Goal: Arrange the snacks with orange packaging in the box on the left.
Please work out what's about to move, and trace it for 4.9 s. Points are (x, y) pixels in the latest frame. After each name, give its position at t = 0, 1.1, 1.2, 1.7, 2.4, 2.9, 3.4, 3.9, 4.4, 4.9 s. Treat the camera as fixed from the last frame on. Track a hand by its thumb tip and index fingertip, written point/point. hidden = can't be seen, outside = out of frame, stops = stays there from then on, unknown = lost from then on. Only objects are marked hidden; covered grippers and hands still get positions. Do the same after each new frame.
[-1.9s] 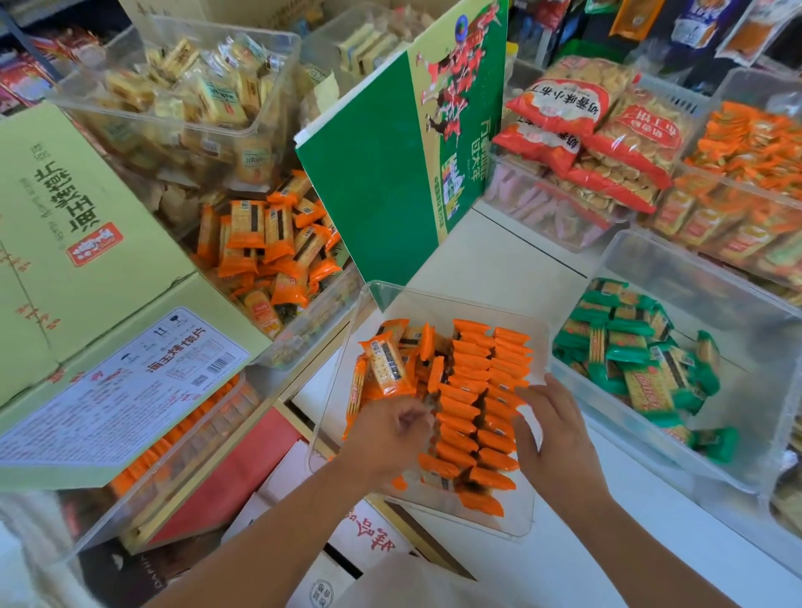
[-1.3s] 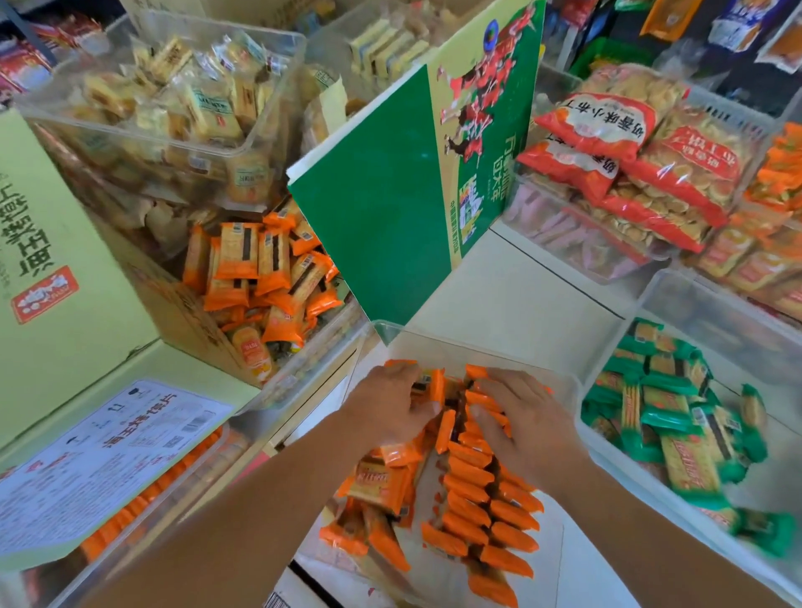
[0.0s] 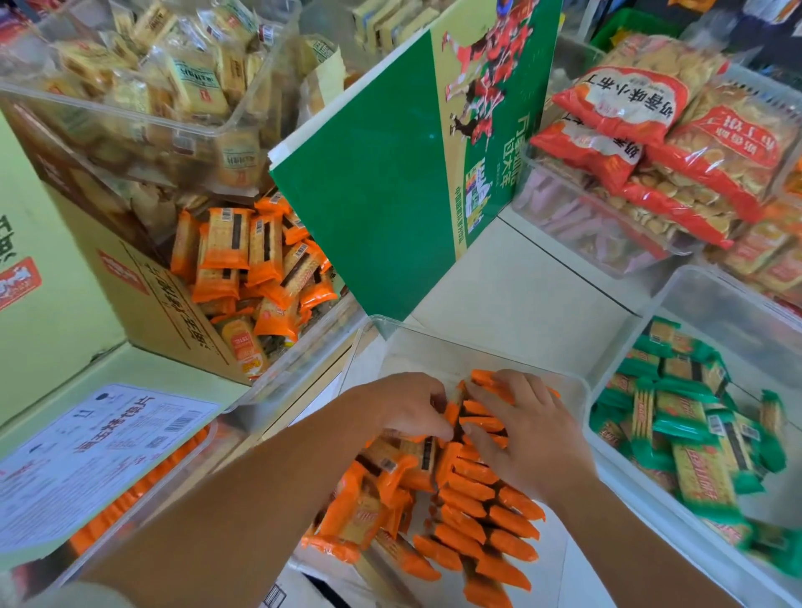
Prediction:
orange cracker packet: (449, 420) (418, 436) (419, 432) (430, 390) (429, 381) (444, 377) (444, 377) hidden hidden hidden
bunch of orange cracker packets: hidden hidden hidden hidden (407, 390) (412, 386) (405, 389) (441, 410) (449, 419) (405, 371)
left hand: (454, 433)/(443, 412) (412, 443)/(415, 416) (421, 432)/(420, 410) (433, 411)/(443, 383) (399, 405)/(411, 395) (422, 398)/(398, 387) (406, 411)/(397, 393) (447, 439)/(446, 391) (429, 438)/(436, 414) (314, 435)/(328, 387)
right hand: (471, 421)/(472, 385) (476, 374)/(490, 354) (474, 376)/(490, 356) (441, 412)/(445, 370) (447, 401)/(451, 382) (453, 387)/(468, 388) (441, 380)/(446, 365) (459, 401)/(458, 374) (466, 426)/(465, 389) (397, 375)/(403, 345)

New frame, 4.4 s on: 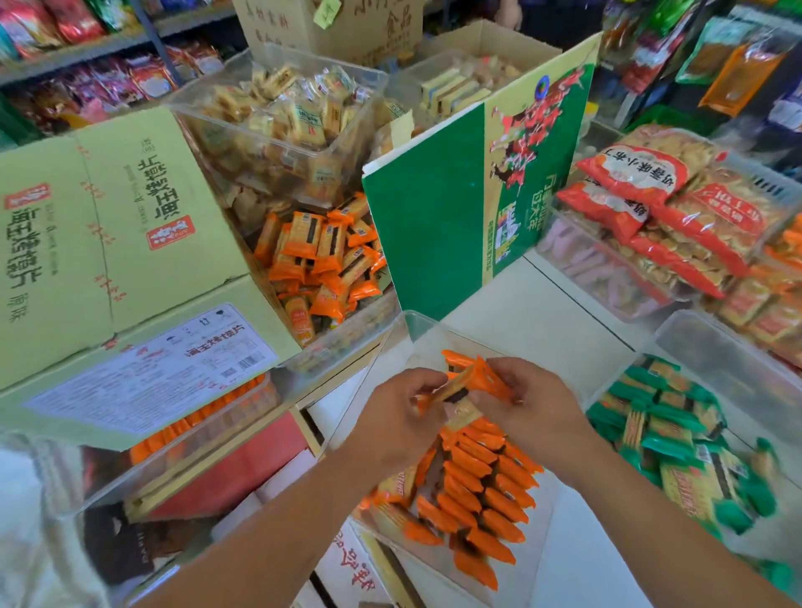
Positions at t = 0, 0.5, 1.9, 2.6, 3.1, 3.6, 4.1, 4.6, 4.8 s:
bunch of orange cracker packets: (461, 386) (427, 359) (426, 354) (426, 354) (426, 354) hidden hidden hidden hidden
bunch of orange cracker packets: hidden hidden (429, 409) (425, 431) (423, 388) (437, 364) (463, 354) (448, 373) (447, 380)
left hand: (444, 399)/(452, 380) (347, 395)/(362, 360) (438, 442)/(427, 390) (430, 464)/(432, 419) (431, 402)/(432, 382) (407, 359)/(422, 375) (452, 419)/(450, 388) (407, 378)/(416, 362) (403, 365)/(400, 354)
right hand: (474, 390)/(477, 363) (420, 360)/(428, 338) (464, 396)/(458, 388) (453, 377)/(459, 372) (436, 414)/(425, 370) (436, 377)/(444, 347) (459, 361)/(469, 332) (442, 388)/(452, 354) (439, 389)/(459, 362)

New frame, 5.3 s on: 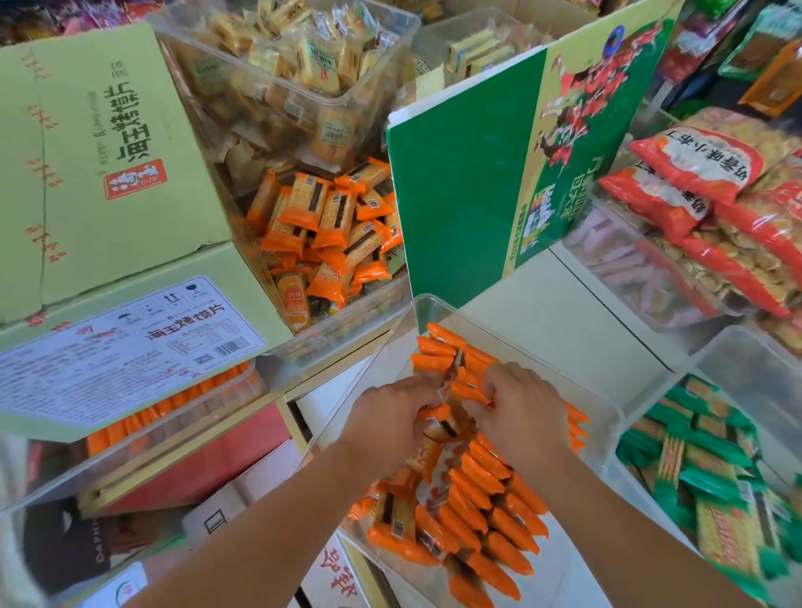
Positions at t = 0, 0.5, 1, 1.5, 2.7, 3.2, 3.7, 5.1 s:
orange cracker packet: (434, 420) (417, 449) (420, 475) (427, 428) (457, 412) hidden hidden hidden
orange cracker packet: hidden hidden hidden hidden (413, 448) (385, 422) (408, 383) (426, 365)
bunch of orange cracker packets: hidden hidden hidden hidden hidden hidden (369, 457) (366, 435)
left hand: (429, 415)/(439, 398) (410, 419)/(420, 391) (404, 460)/(414, 436) (423, 435)/(418, 419) (398, 406)/(417, 362) (351, 471)/(365, 463) (317, 438)/(329, 396) (325, 406)/(340, 360)
right hand: (465, 404)/(485, 396) (458, 420)/(456, 399) (457, 418)/(473, 402) (445, 429)/(442, 399) (443, 429)/(451, 394) (385, 440)/(400, 417) (394, 390)/(405, 375) (343, 434)/(384, 386)

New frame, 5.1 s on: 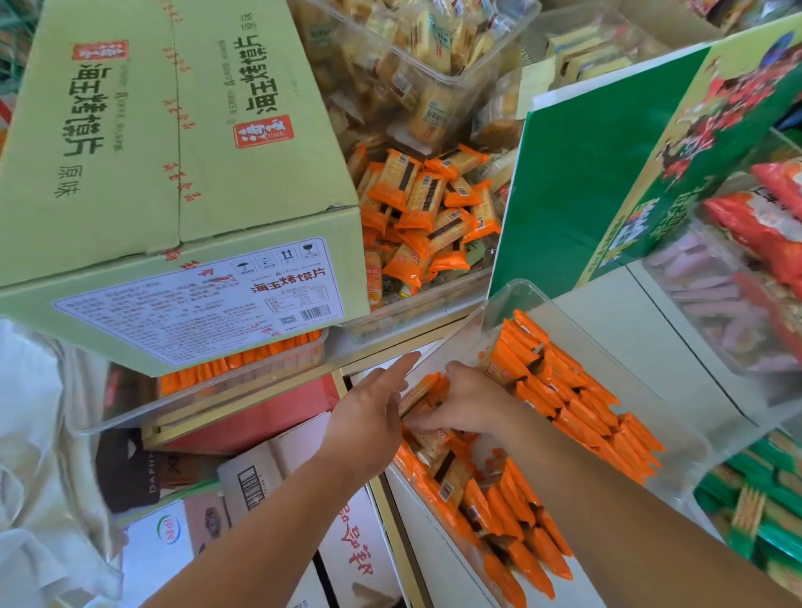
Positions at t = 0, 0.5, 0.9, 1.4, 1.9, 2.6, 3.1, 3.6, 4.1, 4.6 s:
bunch of orange cracker packets: (427, 424) (423, 420) (473, 386) (512, 415) (502, 401) (477, 377) (477, 377) (477, 377) hidden hidden
orange cracker packet: (451, 474) (451, 474) (451, 474) (451, 474) (451, 474) (451, 474) (438, 419) (419, 426) (465, 412) (499, 426)
left hand: (390, 387)/(412, 344) (389, 388)/(414, 345) (404, 407)/(417, 366) (491, 427)/(517, 392) (467, 393)/(479, 385) (427, 369)/(438, 353) (399, 432)/(413, 411) (385, 440)/(402, 423) (443, 440)/(450, 385) (410, 413)/(418, 366)
right hand: (403, 418)/(441, 378) (431, 428)/(430, 401) (463, 403)/(468, 367) (490, 434)/(510, 382) (513, 426)/(529, 399) (493, 428)/(498, 413) (421, 442)/(433, 406) (403, 437)/(402, 432) (454, 409)/(463, 378) (486, 438)/(491, 403)

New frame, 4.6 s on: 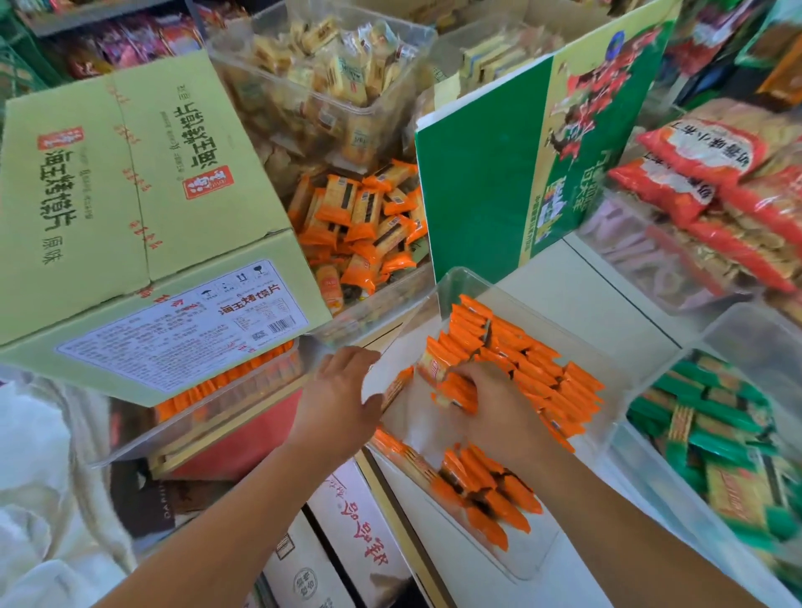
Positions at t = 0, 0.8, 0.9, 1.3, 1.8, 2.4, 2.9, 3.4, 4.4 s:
orange cracker packet: (399, 451) (391, 441) (385, 425) (435, 411) (456, 405) (471, 383) (471, 383) hidden hidden
orange cracker packet: hidden hidden hidden hidden (436, 482) (441, 418) (453, 427) (449, 429) (442, 432)
orange cracker packet: (396, 387) (396, 387) (396, 387) (396, 387) (396, 387) (396, 387) (396, 387) (390, 390) (437, 380)
left hand: (378, 396)/(379, 355) (346, 414)/(366, 378) (341, 414)/(363, 386) (428, 421)/(429, 411) (441, 461)/(423, 453) (442, 427)/(420, 415) (438, 424)/(444, 385) (361, 399)/(362, 374) (404, 383)/(419, 364)
right hand: (447, 405)/(448, 375) (370, 422)/(374, 410) (386, 413)/(380, 404) (439, 400)/(426, 390) (447, 419)/(456, 394) (459, 416)/(456, 396) (464, 428)/(463, 418) (371, 399)/(398, 372) (477, 376)/(468, 377)

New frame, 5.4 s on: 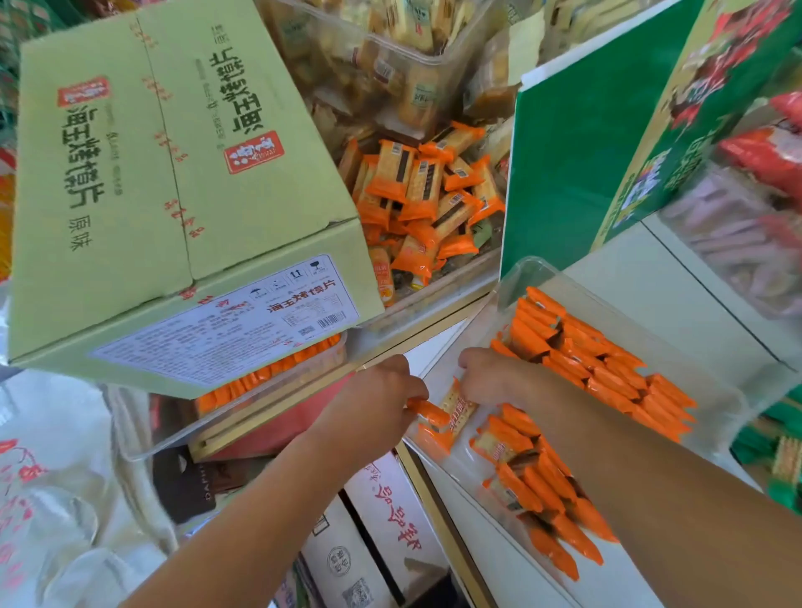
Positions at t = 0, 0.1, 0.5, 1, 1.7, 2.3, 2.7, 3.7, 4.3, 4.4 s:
orange cracker packet: (429, 412) (428, 414) (463, 407) (500, 381) (497, 363) (496, 383) (496, 383) hidden hidden hidden
orange cracker packet: (454, 411) (455, 411) (486, 357) (525, 361) hidden hidden hidden hidden hidden hidden
orange cracker packet: hidden hidden hidden (526, 492) (526, 492) (538, 503) (548, 498) (491, 399) (478, 397) (478, 397)
bunch of orange cracker packets: hidden hidden hidden (574, 539) (574, 539) (574, 539) (574, 539) (579, 545) (590, 531) (592, 531)
left hand: (415, 401)/(427, 394) (412, 405)/(424, 399) (442, 394)/(443, 395) (489, 380)/(471, 363) (509, 358)/(478, 364) (524, 501)/(549, 483) (533, 491)/(548, 474) (458, 384)/(483, 372) (571, 566)/(557, 526) (568, 570)/(570, 527)
right hand: (464, 381)/(465, 372) (459, 394)/(461, 367) (488, 363)/(475, 336) (566, 380)/(555, 370) (620, 481)/(614, 469) (592, 537)/(585, 520) (583, 527)/(571, 508) (591, 496)/(582, 486) (594, 565)/(609, 545) (595, 556)/(607, 540)

